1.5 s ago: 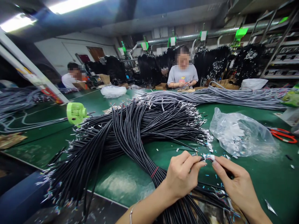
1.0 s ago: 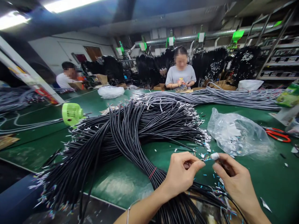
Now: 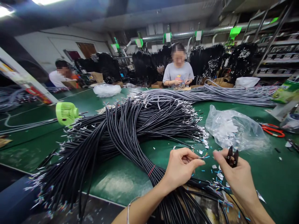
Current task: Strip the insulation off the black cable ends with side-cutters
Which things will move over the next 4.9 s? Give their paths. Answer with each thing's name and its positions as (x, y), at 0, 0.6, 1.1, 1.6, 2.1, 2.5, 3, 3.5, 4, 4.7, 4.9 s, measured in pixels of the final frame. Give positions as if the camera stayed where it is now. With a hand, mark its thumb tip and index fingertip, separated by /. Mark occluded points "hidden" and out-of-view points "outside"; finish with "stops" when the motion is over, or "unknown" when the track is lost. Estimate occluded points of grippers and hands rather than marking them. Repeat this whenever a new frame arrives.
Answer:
black side-cutters: (232, 159) (225, 165) (221, 161) (226, 164) (232, 168) (229, 174) (230, 164) (229, 169) (227, 166) (224, 159) (227, 159)
left hand: (205, 161)/(199, 163) (204, 161)/(201, 164) (205, 162)/(201, 165) (202, 160)/(203, 168) (204, 163)/(202, 167) (204, 164)/(202, 168) (203, 161)/(204, 170) (202, 156)/(201, 170) (203, 155)/(200, 169) (203, 160)/(203, 170) (202, 159)/(202, 170)
right hand: (214, 153)/(217, 157) (208, 160)/(211, 164) (208, 158)/(211, 162) (212, 157)/(214, 158) (213, 161)/(212, 153) (218, 163)/(215, 156) (212, 159)/(210, 147) (211, 161)/(211, 151) (209, 161)/(209, 151) (208, 157)/(207, 151) (208, 157)/(208, 149)

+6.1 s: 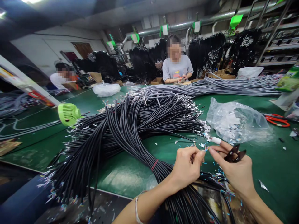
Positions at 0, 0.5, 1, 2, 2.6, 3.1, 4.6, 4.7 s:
black side-cutters: (234, 155) (232, 158) (235, 160) (227, 175) (235, 162) (226, 154) (247, 148) (243, 151)
black cable with coloured wire ends: hidden hidden hidden hidden hidden hidden (210, 162) (203, 147)
left hand: (203, 151)/(203, 165) (205, 154)/(203, 166) (204, 152)/(202, 159) (204, 151)/(200, 161) (203, 152)/(201, 161) (204, 152)/(204, 160) (216, 167)/(215, 165) (208, 151)/(209, 151)
right hand: (210, 150)/(213, 140) (211, 151)/(213, 143) (214, 153)/(218, 146) (212, 160)/(211, 155) (213, 153)/(217, 142) (209, 151)/(209, 144) (232, 141)/(226, 151) (223, 145)/(222, 147)

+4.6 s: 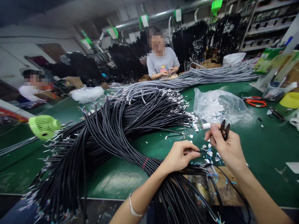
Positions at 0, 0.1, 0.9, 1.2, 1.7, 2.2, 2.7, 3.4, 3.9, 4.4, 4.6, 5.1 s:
black side-cutters: (224, 131) (221, 135) (213, 135) (212, 136) (213, 143) (216, 146) (212, 144) (209, 148) (210, 148) (212, 149) (215, 147) (207, 139)
black cable with coloured wire ends: (196, 150) (188, 137) (191, 145) (189, 147) (186, 146) (185, 142) (187, 143) (183, 141) (184, 142) (184, 141) (185, 143) (188, 144)
left hand: (201, 153)/(201, 152) (192, 140)/(194, 140) (197, 148)/(192, 151) (192, 148)/(189, 150) (187, 147)/(187, 149) (184, 144)/(186, 147) (184, 144)/(187, 146) (180, 143)/(182, 144) (181, 144)/(182, 142) (183, 142)/(187, 147) (185, 142)/(188, 151) (189, 145)/(189, 145)
right hand: (211, 127)/(208, 138) (204, 132)/(204, 135) (197, 141)/(198, 143) (195, 141)/(199, 146) (195, 143)/(195, 145) (200, 142)/(199, 144) (194, 143)/(193, 147) (193, 144)/(188, 140) (194, 142)/(189, 139) (197, 144)/(191, 140) (199, 142)/(196, 140) (196, 142)/(196, 143)

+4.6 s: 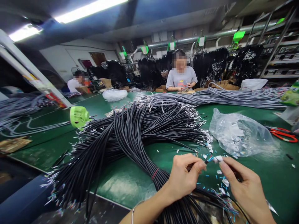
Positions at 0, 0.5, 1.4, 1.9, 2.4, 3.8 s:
black side-cutters: (237, 176) (227, 165) (235, 171) (238, 166) hidden (230, 169)
black cable with coloured wire ends: (203, 163) (206, 165) (209, 167) (210, 166) (207, 164) (203, 165)
left hand: (204, 163)/(206, 173) (207, 166)/(207, 166) (206, 166)/(210, 181) (211, 168)/(213, 176) (208, 165)/(211, 180) (207, 167)/(202, 169)
right hand: (218, 166)/(214, 163) (216, 165)/(213, 167) (222, 163)/(223, 166) (218, 165)/(220, 167) unknown

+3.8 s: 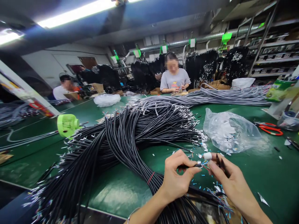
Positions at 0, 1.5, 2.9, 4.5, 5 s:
black side-cutters: (222, 166) (225, 175) (224, 163) (251, 158) (231, 170)
left hand: (200, 167)/(196, 169) (193, 162)/(195, 165) (203, 170)/(201, 176) (201, 165)/(202, 180) (202, 166)/(202, 175)
right hand: (209, 164)/(204, 159) (207, 165)/(200, 160) (209, 165)/(208, 165) (226, 153)/(227, 155) (211, 163)/(210, 165)

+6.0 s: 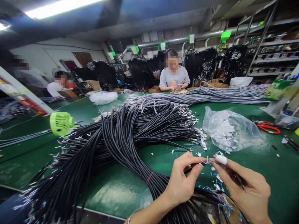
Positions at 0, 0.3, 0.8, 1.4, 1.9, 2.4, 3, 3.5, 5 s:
black side-cutters: (237, 180) (234, 180) (234, 171) (232, 180) (231, 184) (234, 171) (226, 186) (235, 173) (235, 181)
left hand: (203, 165)/(208, 162) (203, 165)/(208, 161) (204, 166)/(209, 168) (204, 161)/(205, 168) (203, 162)/(205, 177) (205, 164)/(206, 174) (205, 162)/(204, 170) (204, 163)/(200, 169) (199, 164)/(203, 167)
right hand: (216, 168)/(215, 158) (215, 168)/(214, 161) (213, 165)/(209, 152) (213, 166)/(215, 155) (213, 168)/(212, 162) (211, 165)/(213, 152) (213, 170)/(212, 161) (214, 163)/(216, 153) (217, 167)/(218, 157)

